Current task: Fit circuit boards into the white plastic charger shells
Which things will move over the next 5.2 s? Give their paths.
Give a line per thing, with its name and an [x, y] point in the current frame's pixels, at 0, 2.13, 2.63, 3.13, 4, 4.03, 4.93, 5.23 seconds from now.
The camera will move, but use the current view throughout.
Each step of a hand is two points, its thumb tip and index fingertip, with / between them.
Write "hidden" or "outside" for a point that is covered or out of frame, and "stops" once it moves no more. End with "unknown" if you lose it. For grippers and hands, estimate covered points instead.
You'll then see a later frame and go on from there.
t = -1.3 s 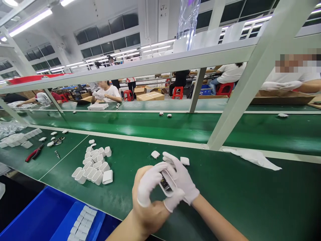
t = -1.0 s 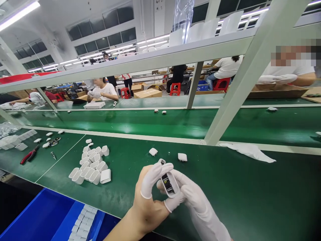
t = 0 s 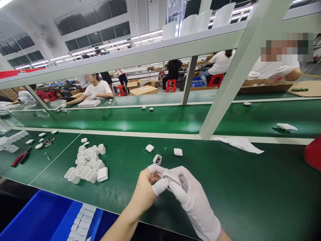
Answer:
white charger shell with circuit board: [171, 178] [125, 118] stops
white plastic charger shell: [103, 174] [103, 174] [102, 172] [120, 172] [151, 170] [152, 169] [150, 180] [150, 179]
circuit board with white plug cap: [150, 148] [150, 148] [150, 148] [149, 155] [158, 169] [158, 168] [154, 173] [150, 174]
left hand: [171, 180]/[168, 177] [151, 169]/[153, 167] [104, 176]/[104, 171] [118, 172]/[122, 167] [150, 172]/[154, 169] [150, 172]/[154, 170] [155, 185]/[153, 174] [154, 182]/[152, 177]

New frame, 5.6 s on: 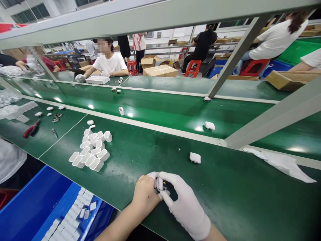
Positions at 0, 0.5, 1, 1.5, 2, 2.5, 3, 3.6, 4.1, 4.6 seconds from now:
white plastic charger shell: [157, 183] [160, 191] [159, 189] [159, 188] [158, 186] [160, 191] [162, 196] [161, 195] [163, 198] [172, 202]
circuit board with white plug cap: [161, 184] [164, 189] [165, 192] [163, 188] [161, 186] [163, 189] [164, 195] [165, 189] [166, 192] hidden
left hand: [162, 187]/[160, 179] [161, 188]/[162, 180] [161, 193]/[159, 186] [162, 193]/[159, 187] [164, 192]/[158, 187] [162, 190]/[163, 179] [167, 192]/[167, 180] [160, 192]/[166, 182] [162, 195]/[165, 181] [157, 178]/[177, 199]
right hand: [165, 187]/[159, 176] [161, 189]/[159, 173] [168, 194]/[159, 181] [168, 192]/[160, 177] [166, 190]/[159, 175] [161, 190]/[161, 170] [163, 181]/[156, 175] [162, 186]/[158, 174] [160, 192]/[157, 172] [171, 213]/[172, 180]

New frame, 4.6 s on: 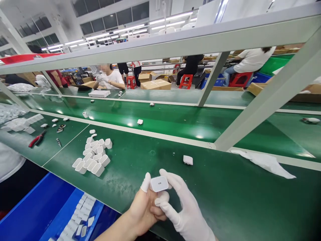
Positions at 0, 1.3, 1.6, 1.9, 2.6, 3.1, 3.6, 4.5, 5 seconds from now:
white plastic charger shell: [159, 183] hidden hidden [122, 120] stops
circuit board with white plug cap: [188, 160] [188, 160] [188, 160] [188, 161] [174, 177] [179, 179] [174, 190] [170, 191] [169, 195]
white plastic charger shell: [105, 161] [105, 161] [105, 161] [110, 160] [164, 182] [170, 180] [165, 181] [164, 190] [166, 194]
left hand: [150, 172]/[167, 190] [149, 173]/[151, 174] [109, 165]/[105, 159] [109, 164]/[109, 164] [176, 184]/[172, 173] [171, 180]/[173, 178] [173, 198]/[168, 186] [169, 196]/[167, 187] [172, 202]/[166, 191]
right hand: [162, 199]/[162, 173] [156, 163]/[160, 160] [169, 126]/[172, 123] [178, 149]/[181, 145] [172, 184]/[171, 161] [175, 191]/[170, 168] [175, 190]/[171, 178] [179, 194]/[162, 178] [174, 200]/[162, 193]

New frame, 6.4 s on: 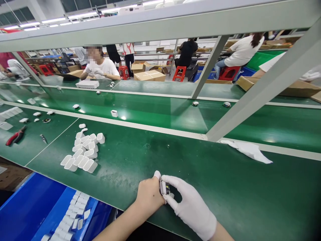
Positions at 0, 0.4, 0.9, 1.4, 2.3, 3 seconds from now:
circuit board with white plug cap: [165, 188] [165, 188] [165, 188] [165, 188] hidden [171, 207]
white plastic charger shell: [161, 187] [161, 188] [161, 189] [161, 189] [164, 196] [166, 202]
left hand: [170, 194]/[160, 184] [168, 195]/[160, 184] [165, 193]/[160, 182] [166, 194]/[159, 183] [173, 220]/[164, 200] [173, 216]/[166, 200]
right hand: [168, 193]/[161, 179] [168, 192]/[158, 179] [169, 193]/[163, 178] [168, 196]/[161, 178] [171, 214]/[163, 206] [172, 205]/[166, 205]

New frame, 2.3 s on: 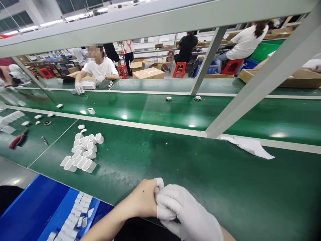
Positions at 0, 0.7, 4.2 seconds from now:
white plastic charger shell: [159, 194] [161, 200] [143, 185]
left hand: [168, 218]/[160, 197] [169, 214]/[162, 198] [145, 209]/[133, 165]
right hand: [166, 212]/[157, 204] [167, 203]/[160, 202] unknown

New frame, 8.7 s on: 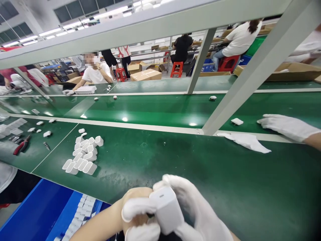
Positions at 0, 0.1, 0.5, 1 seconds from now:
white plastic charger shell: [167, 209] [160, 179] [161, 121] [160, 118]
left hand: [151, 209]/[148, 203] [156, 188]/[153, 184] [114, 169]/[109, 159] [59, 157]/[68, 152]
right hand: [169, 219]/[163, 181] [159, 195]/[146, 182] [157, 122]/[160, 123] [159, 127]/[162, 119]

